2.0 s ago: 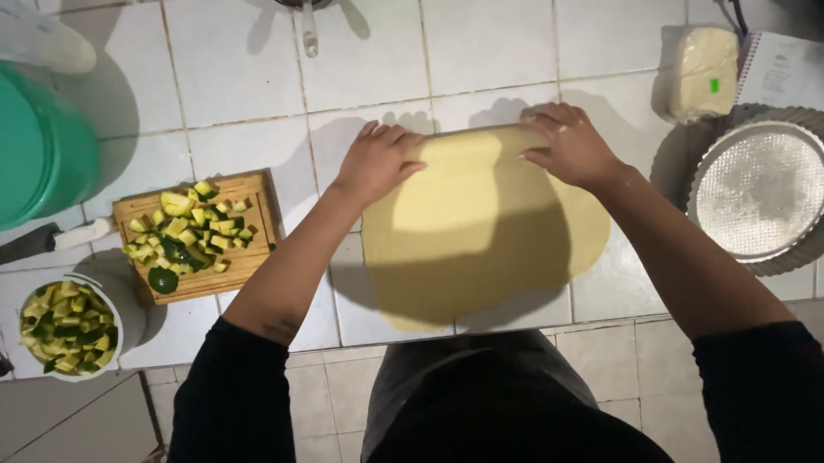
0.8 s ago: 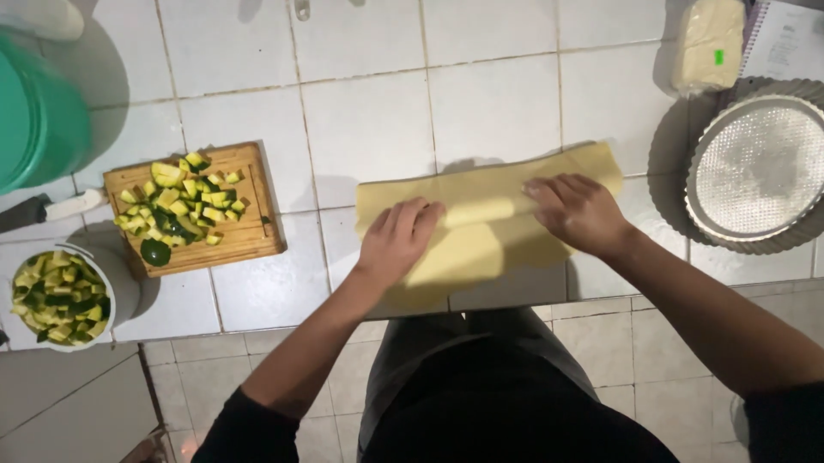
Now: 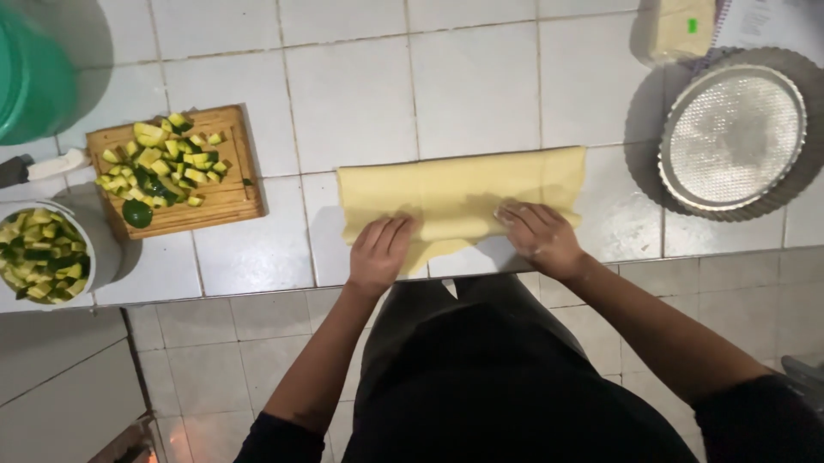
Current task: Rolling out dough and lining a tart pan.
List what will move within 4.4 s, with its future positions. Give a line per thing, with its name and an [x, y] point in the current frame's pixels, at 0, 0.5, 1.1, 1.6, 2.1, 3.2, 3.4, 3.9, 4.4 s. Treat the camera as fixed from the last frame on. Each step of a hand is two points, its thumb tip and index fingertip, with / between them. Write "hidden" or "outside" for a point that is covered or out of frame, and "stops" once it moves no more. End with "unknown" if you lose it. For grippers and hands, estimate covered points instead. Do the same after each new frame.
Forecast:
sheet of yellow dough: [461, 202] [462, 201] [464, 207] [464, 207] [466, 202] [525, 233] [523, 217] [477, 104] [468, 84]
fluted metal tart pan: [736, 135] [736, 135] [643, 81] [472, 66] [456, 69] stops
left hand: [405, 235]/[409, 217] [404, 241]/[408, 221] [410, 243]/[412, 228] [415, 247]/[413, 231] [413, 238]/[416, 213] [392, 246]/[393, 204] [408, 233]/[409, 188] [408, 62]/[410, 22] [410, 5]/outside
right hand: [512, 226]/[501, 212] [627, 215]/[651, 204] [648, 170]/[638, 173] [542, 107]/[538, 120] [528, 248]/[527, 222] [644, 249]/[642, 201] [661, 215]/[659, 174] [594, 43]/[596, 9] outside

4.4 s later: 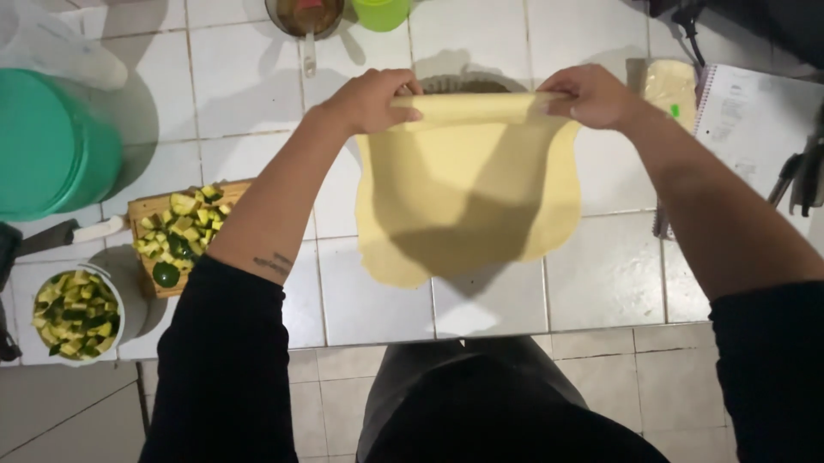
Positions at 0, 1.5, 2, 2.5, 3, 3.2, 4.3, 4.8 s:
sheet of yellow dough: [469, 183] [467, 195] [465, 195] [467, 197] [464, 188] [468, 189] [466, 199] [467, 202]
dark wooden rolling pin: hidden [457, 102] [565, 62] [582, 80] stops
left hand: [418, 122]/[415, 95] [382, 124]/[371, 94] [363, 159]/[359, 138] [408, 106]/[409, 98] [420, 106]/[407, 99] [430, 98]/[416, 89] [443, 145]/[450, 123] [446, 124]/[444, 99]
right hand: [546, 110]/[541, 96] [532, 109]/[528, 88] [622, 104]/[623, 90] [513, 104]/[512, 93] [532, 104]/[533, 99] [521, 92]/[522, 86] [474, 140]/[472, 122] [471, 120]/[474, 101]

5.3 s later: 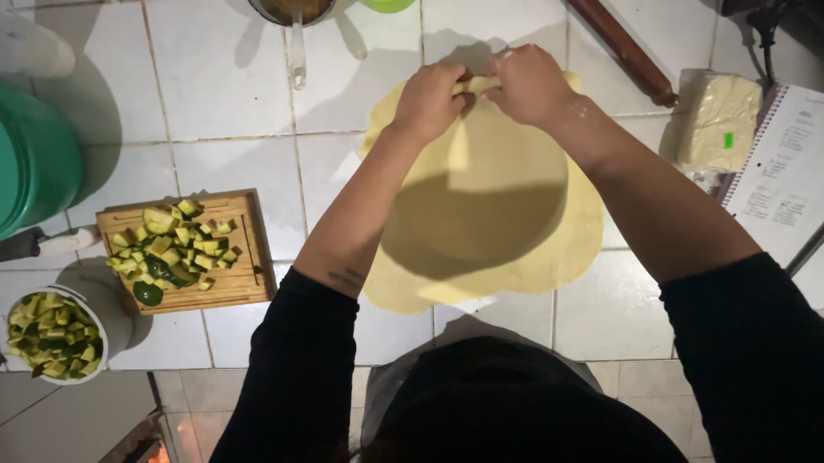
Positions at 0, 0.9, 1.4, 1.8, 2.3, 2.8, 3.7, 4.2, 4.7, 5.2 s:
sheet of yellow dough: [482, 195] [483, 193] [483, 186] [484, 187] [485, 180] [481, 187] [486, 173] [482, 173] [473, 173] [476, 179]
left hand: [469, 96]/[464, 83] [471, 95]/[466, 77] [468, 165]/[473, 106] [473, 146]/[477, 107] [484, 160]/[472, 101] [453, 172]/[453, 128] [378, 187]/[373, 150] [406, 204]/[402, 156] [394, 232]/[401, 178] [410, 287]/[409, 250]
right hand: [489, 95]/[490, 73] [489, 98]/[490, 77] [476, 161]/[487, 106] [507, 131]/[496, 104] [488, 155]/[502, 107] [470, 171]/[477, 123] [388, 198]/[417, 143] [388, 223]/[412, 166] [401, 249]/[415, 183] [432, 263]/[420, 194]

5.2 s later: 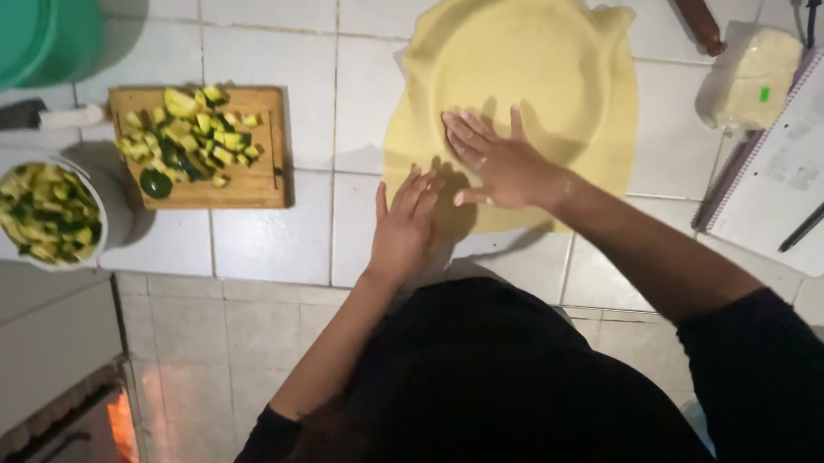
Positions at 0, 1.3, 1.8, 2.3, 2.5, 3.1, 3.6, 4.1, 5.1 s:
sheet of yellow dough: [512, 116] [516, 122] [524, 124] [520, 132] [520, 134] [527, 133] [520, 124] [506, 120] [486, 111]
left hand: [431, 225]/[436, 184] [514, 226]/[497, 175] [515, 221]/[511, 185] [506, 211]/[513, 190] [515, 219]/[524, 202] [548, 222]/[557, 196] [562, 210]/[565, 168] [554, 217]/[569, 141] [591, 159]/[559, 77]
right hand: [455, 203]/[450, 131] [546, 244]/[509, 178] [573, 227]/[527, 187] [582, 227]/[528, 194] [583, 219]/[541, 191] [595, 209]/[562, 188] [664, 129]/[652, 112] [607, 217]/[601, 213] [623, 191]/[618, 189]

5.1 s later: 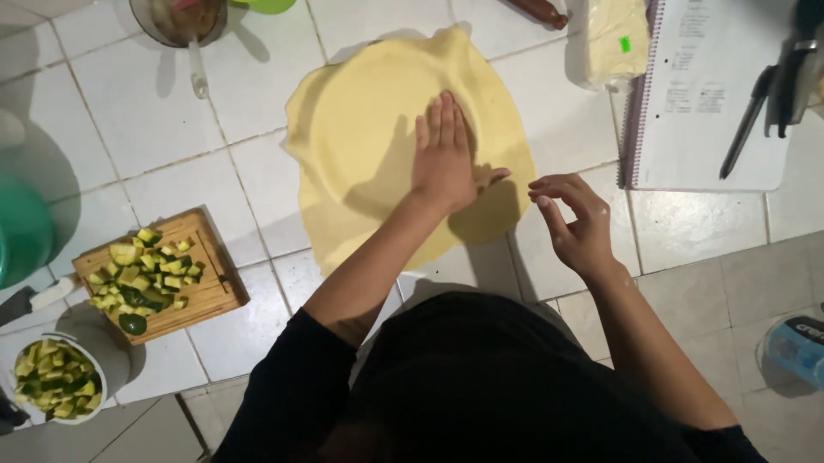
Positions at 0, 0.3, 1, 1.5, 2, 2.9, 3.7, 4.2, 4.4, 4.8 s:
dark wooden rolling pin: [538, 12] [538, 12] [538, 12] [538, 12] [524, 15] [381, 226] [361, 191] [354, 170] [357, 205] [361, 190]
left hand: [509, 169]/[452, 105] [523, 143]/[445, 93] [460, 157]/[432, 127] [427, 229]/[419, 212] [412, 231]/[403, 207] [369, 236]/[346, 208] [337, 186]/[297, 156] [335, 150]/[283, 121] [374, 208]/[310, 171] [364, 185]/[300, 156]
right hand: [539, 196]/[535, 196] [542, 193]/[538, 193] [509, 125]/[513, 119] [450, 220]/[442, 210] [530, 21]/[537, 15] [465, 222]/[451, 207] [426, 169]/[425, 115] [419, 137]/[423, 83] [447, 208]/[436, 162] [432, 183]/[421, 137]

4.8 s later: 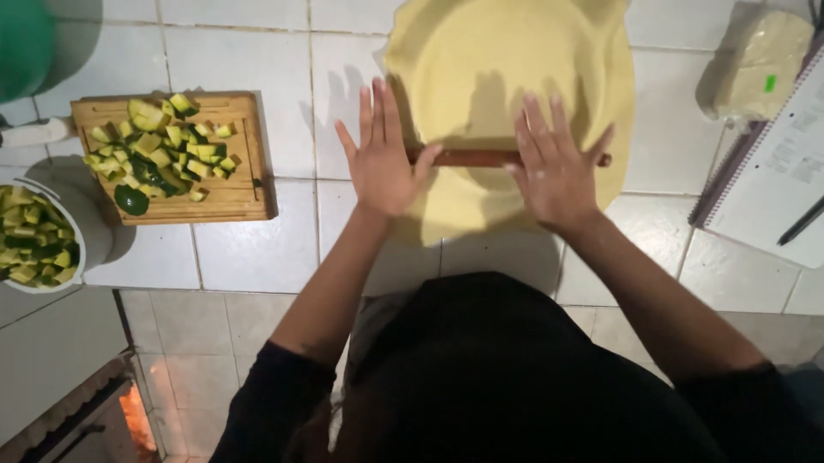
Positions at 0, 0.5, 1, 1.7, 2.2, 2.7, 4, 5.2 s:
dark wooden rolling pin: [484, 158] [491, 132] [498, 84] [504, 61] [490, 51] [490, 49] [502, 200] [502, 194]
left hand: [440, 145]/[383, 88] [449, 160]/[418, 93] [482, 35]/outside [510, 25]/outside outside outside [449, 234]/[437, 168] [452, 237]/[438, 159]
right hand: [512, 167]/[522, 113] [518, 144]/[500, 124] [522, 116]/[530, 82] [540, 119]/[556, 89] [517, 125]/[529, 103] [520, 120]/[540, 98] [534, 245]/[543, 226] [517, 225]/[562, 182]

